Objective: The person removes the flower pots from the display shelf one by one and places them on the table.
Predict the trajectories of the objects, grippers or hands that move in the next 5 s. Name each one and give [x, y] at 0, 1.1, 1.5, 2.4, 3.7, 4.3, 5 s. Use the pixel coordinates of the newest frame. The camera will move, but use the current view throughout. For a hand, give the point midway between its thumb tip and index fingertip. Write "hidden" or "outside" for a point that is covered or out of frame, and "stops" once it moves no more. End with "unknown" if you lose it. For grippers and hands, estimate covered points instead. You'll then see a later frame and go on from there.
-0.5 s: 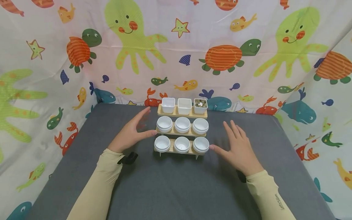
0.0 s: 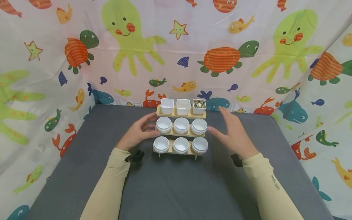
square white pot with pebbles: [199, 106] [200, 106] [200, 106] [221, 121] [218, 133] stops
right hand: [214, 117] [198, 104] [199, 105] [219, 121] [216, 132] [212, 112] [184, 104]

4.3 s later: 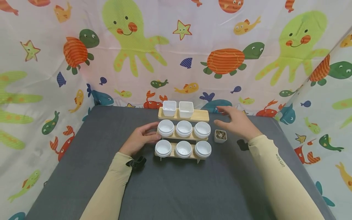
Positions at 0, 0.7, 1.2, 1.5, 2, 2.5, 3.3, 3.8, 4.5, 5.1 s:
empty square white pot: [186, 109] [186, 109] [186, 108] [189, 108] [205, 108] [230, 121] [236, 138] stops
right hand: [216, 115] [187, 106] [186, 107] [189, 107] [205, 108] [229, 119] [235, 137] [234, 139] [235, 134] [212, 111]

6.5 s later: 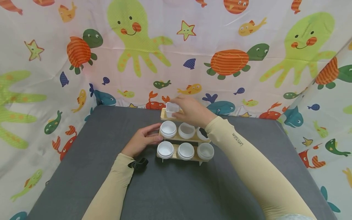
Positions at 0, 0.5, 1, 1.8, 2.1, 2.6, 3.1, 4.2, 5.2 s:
empty square white pot: [172, 109] [187, 109] [221, 114] [252, 139] [255, 146] [252, 148] [252, 148] hidden [254, 148]
right hand: [173, 109] [186, 109] [220, 114] [250, 138] [253, 145] [252, 147] [251, 147] [219, 131] [203, 131]

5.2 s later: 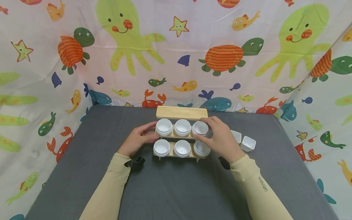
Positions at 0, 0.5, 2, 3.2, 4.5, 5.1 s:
round white pot: [200, 129] [208, 129] [218, 149] stops
right hand: [198, 128] [206, 129] [215, 147] [217, 139] [182, 128] [182, 128]

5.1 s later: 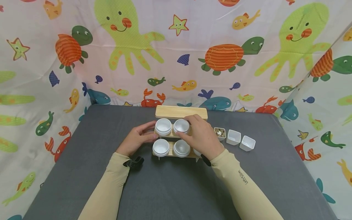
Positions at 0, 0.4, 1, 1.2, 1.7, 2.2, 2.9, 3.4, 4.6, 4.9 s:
round white pot: [181, 127] [183, 128] [207, 131] [218, 134] [233, 145] [234, 150] [233, 152] stops
right hand: [182, 127] [183, 128] [207, 131] [218, 133] [233, 144] [235, 149] [233, 151] [233, 151] [188, 127] [173, 126]

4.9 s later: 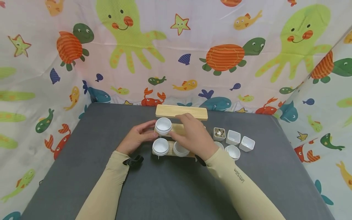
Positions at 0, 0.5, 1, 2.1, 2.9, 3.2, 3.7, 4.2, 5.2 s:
round white pot: [163, 126] [163, 126] [162, 126] [201, 129] [242, 147] [249, 153] [251, 159] [250, 160] [245, 159]
right hand: [173, 125] [163, 126] [162, 126] [200, 129] [241, 146] [247, 152] [249, 157] [248, 158] [238, 150]

